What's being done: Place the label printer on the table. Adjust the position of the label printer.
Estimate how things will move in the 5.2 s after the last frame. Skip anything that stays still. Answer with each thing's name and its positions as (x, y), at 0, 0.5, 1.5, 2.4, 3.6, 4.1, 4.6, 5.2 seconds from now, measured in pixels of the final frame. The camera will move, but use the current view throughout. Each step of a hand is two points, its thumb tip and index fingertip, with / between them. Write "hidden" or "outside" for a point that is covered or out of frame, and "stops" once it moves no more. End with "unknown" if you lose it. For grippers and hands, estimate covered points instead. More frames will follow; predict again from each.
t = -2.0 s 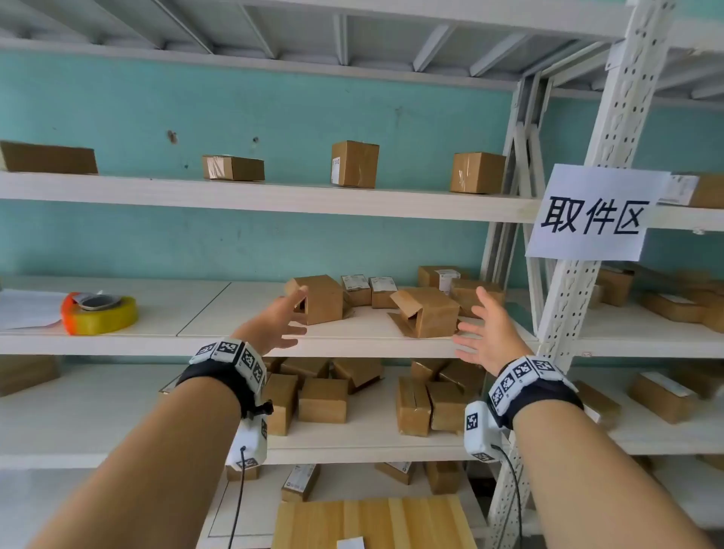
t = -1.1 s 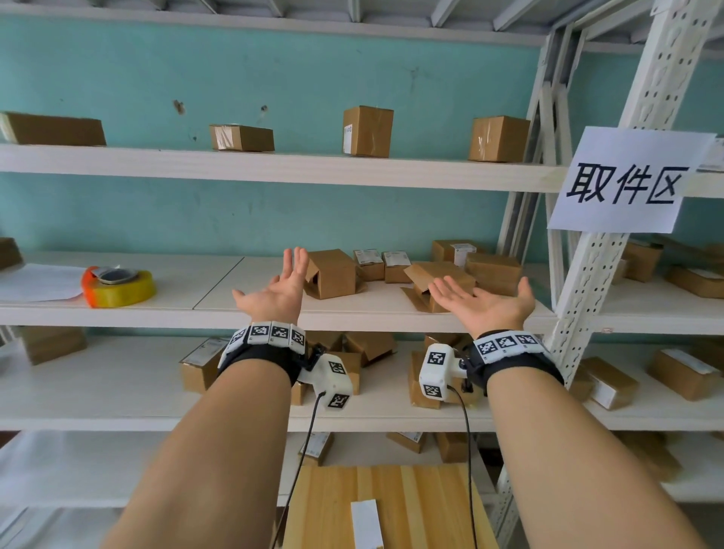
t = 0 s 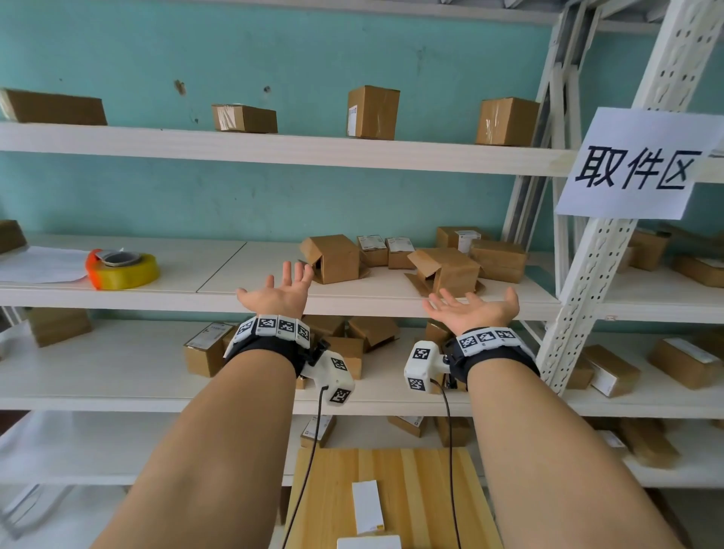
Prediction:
white label printer with orange sticker: (369, 543) (369, 543) (369, 543) (369, 543) outside outside outside outside
left hand: (244, 281)/(275, 271) (253, 271)/(276, 279) (347, 371)/(349, 342) (356, 465)/(344, 442) outside/(348, 542) outside/(355, 544) outside/(350, 548) outside
right hand: (501, 282)/(463, 290) (497, 283)/(456, 284) (403, 358)/(416, 348) (382, 445)/(396, 439) outside/(407, 548) (390, 545)/(399, 535) outside outside

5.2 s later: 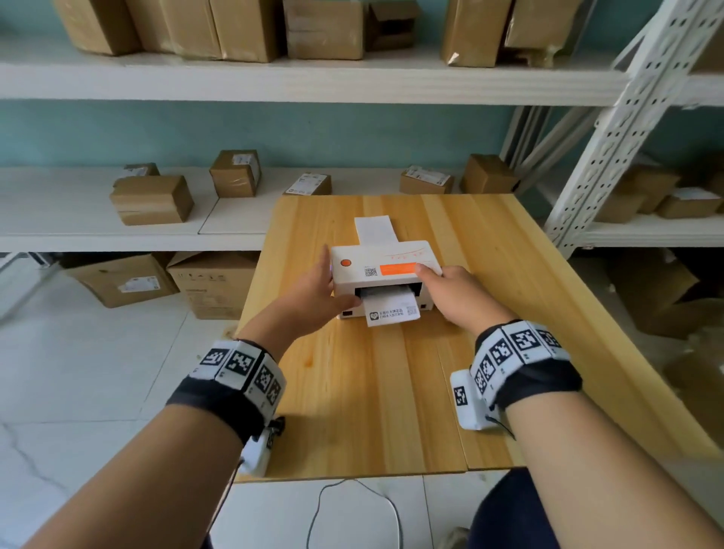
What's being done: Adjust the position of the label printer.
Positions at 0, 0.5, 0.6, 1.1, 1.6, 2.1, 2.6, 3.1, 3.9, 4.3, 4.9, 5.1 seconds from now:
white label printer with orange sticker: (385, 272) (386, 282) (387, 281) (384, 289) (383, 297) (385, 303) (386, 303) (388, 302) (389, 307) stops
printed shipping label: (390, 306) (390, 319) (391, 319) (385, 328) (385, 336) (386, 343) (388, 343) (391, 342) (389, 347) stops
left hand: (356, 301)/(329, 243) (355, 309)/(337, 263) (360, 304)/(338, 248) (324, 285)/(331, 261) (324, 286)/(336, 276) (320, 290)/(337, 270) (321, 286)/(335, 273) (324, 285)/(336, 271) (323, 284)/(336, 270) (326, 285)/(334, 266) (327, 298)/(336, 270) (328, 302)/(337, 270)
right hand: (418, 262)/(419, 283) (420, 276)/(423, 296) (415, 285)/(424, 275) (440, 285)/(421, 281) (440, 282)/(425, 266) (440, 286)/(424, 273) (440, 285)/(425, 269) (439, 288)/(424, 265) (446, 293)/(428, 280) stops

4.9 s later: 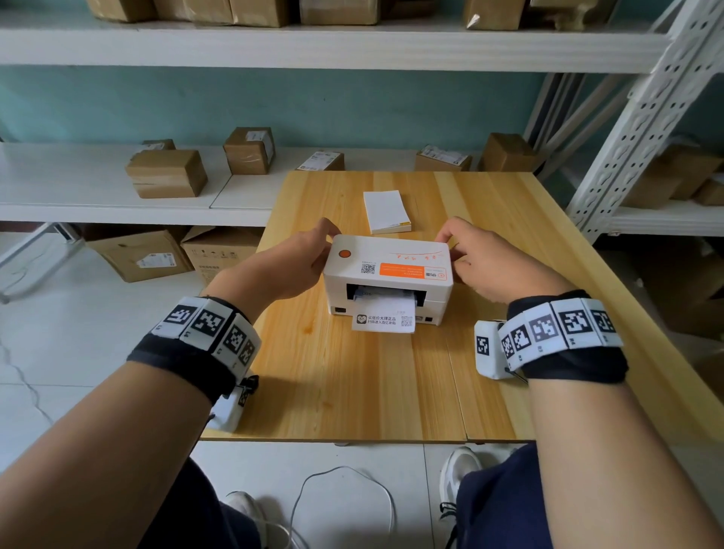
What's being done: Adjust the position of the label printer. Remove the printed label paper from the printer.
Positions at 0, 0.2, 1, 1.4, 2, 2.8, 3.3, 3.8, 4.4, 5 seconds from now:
printed shipping label: (384, 311) (383, 312) (389, 318) (389, 318) (389, 318) (389, 318) (389, 318) (391, 320) (386, 317) (396, 293)
left hand: (327, 264)/(338, 236) (328, 267)/(339, 235) (327, 264)/(338, 216) (341, 302)/(335, 225) (350, 299)/(343, 236) stops
right hand: (451, 259)/(436, 250) (450, 256)/(437, 247) (426, 304)/(425, 234) (425, 314)/(423, 233) (424, 317)/(421, 237) (429, 197)/(405, 253) (417, 276)/(418, 251) (413, 347)/(405, 332) (419, 328)/(406, 309) (426, 292)/(425, 292)

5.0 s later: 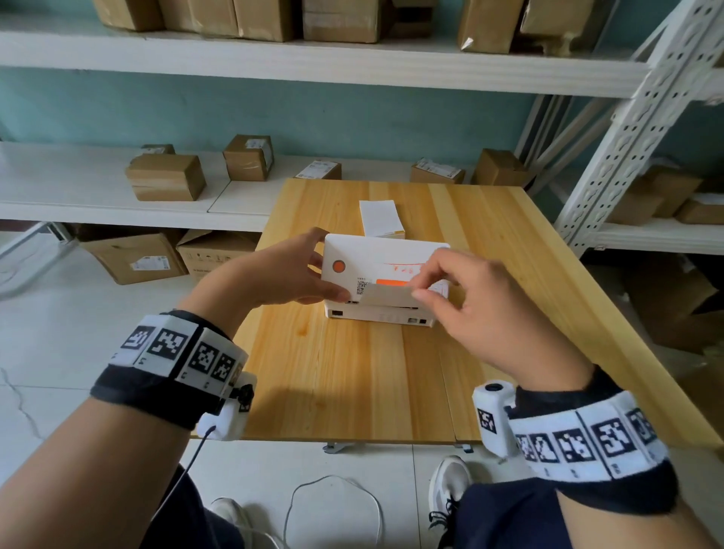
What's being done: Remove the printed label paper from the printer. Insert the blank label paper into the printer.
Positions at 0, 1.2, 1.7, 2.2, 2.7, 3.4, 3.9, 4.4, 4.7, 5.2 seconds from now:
printed shipping label: (388, 294) (467, 297) stops
blank white fanfold label paper: (381, 218) (381, 218) (381, 218) (377, 213) (376, 198) (412, 208) (415, 210) (411, 206) (398, 211) (387, 218)
right hand: (417, 295)/(417, 295) (475, 271)/(475, 272) (426, 235)/(431, 230) (403, 234)/(401, 233) (410, 200)/(403, 204) (463, 209)/(465, 224) (451, 228)/(447, 219) (433, 240)/(430, 245) (417, 236)/(412, 252) (407, 238)/(407, 253)

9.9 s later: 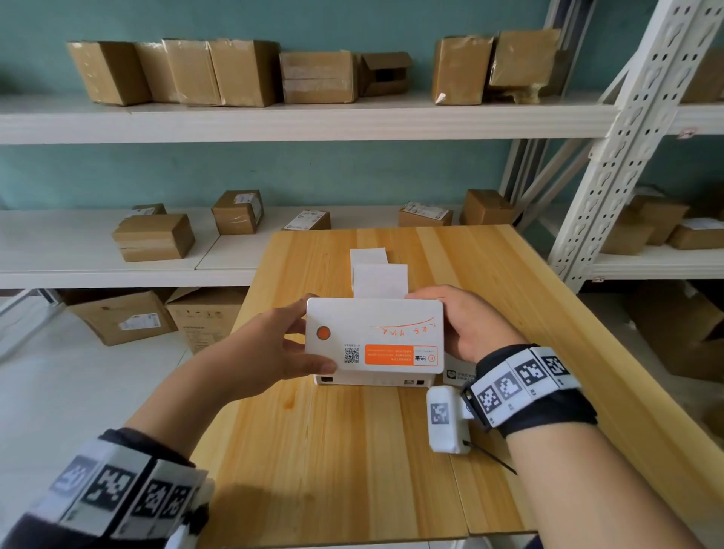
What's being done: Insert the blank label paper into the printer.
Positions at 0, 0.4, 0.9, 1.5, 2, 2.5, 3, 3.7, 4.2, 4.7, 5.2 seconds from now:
right hand: (406, 299)/(405, 310) (405, 295)/(406, 308) (405, 289)/(392, 302) (403, 296)/(398, 299) (410, 275)/(397, 299) (429, 247)/(397, 301) (428, 246)/(393, 307) (425, 253)/(394, 292) (420, 256)/(389, 296) (416, 258)/(394, 297) (417, 261)/(387, 302)

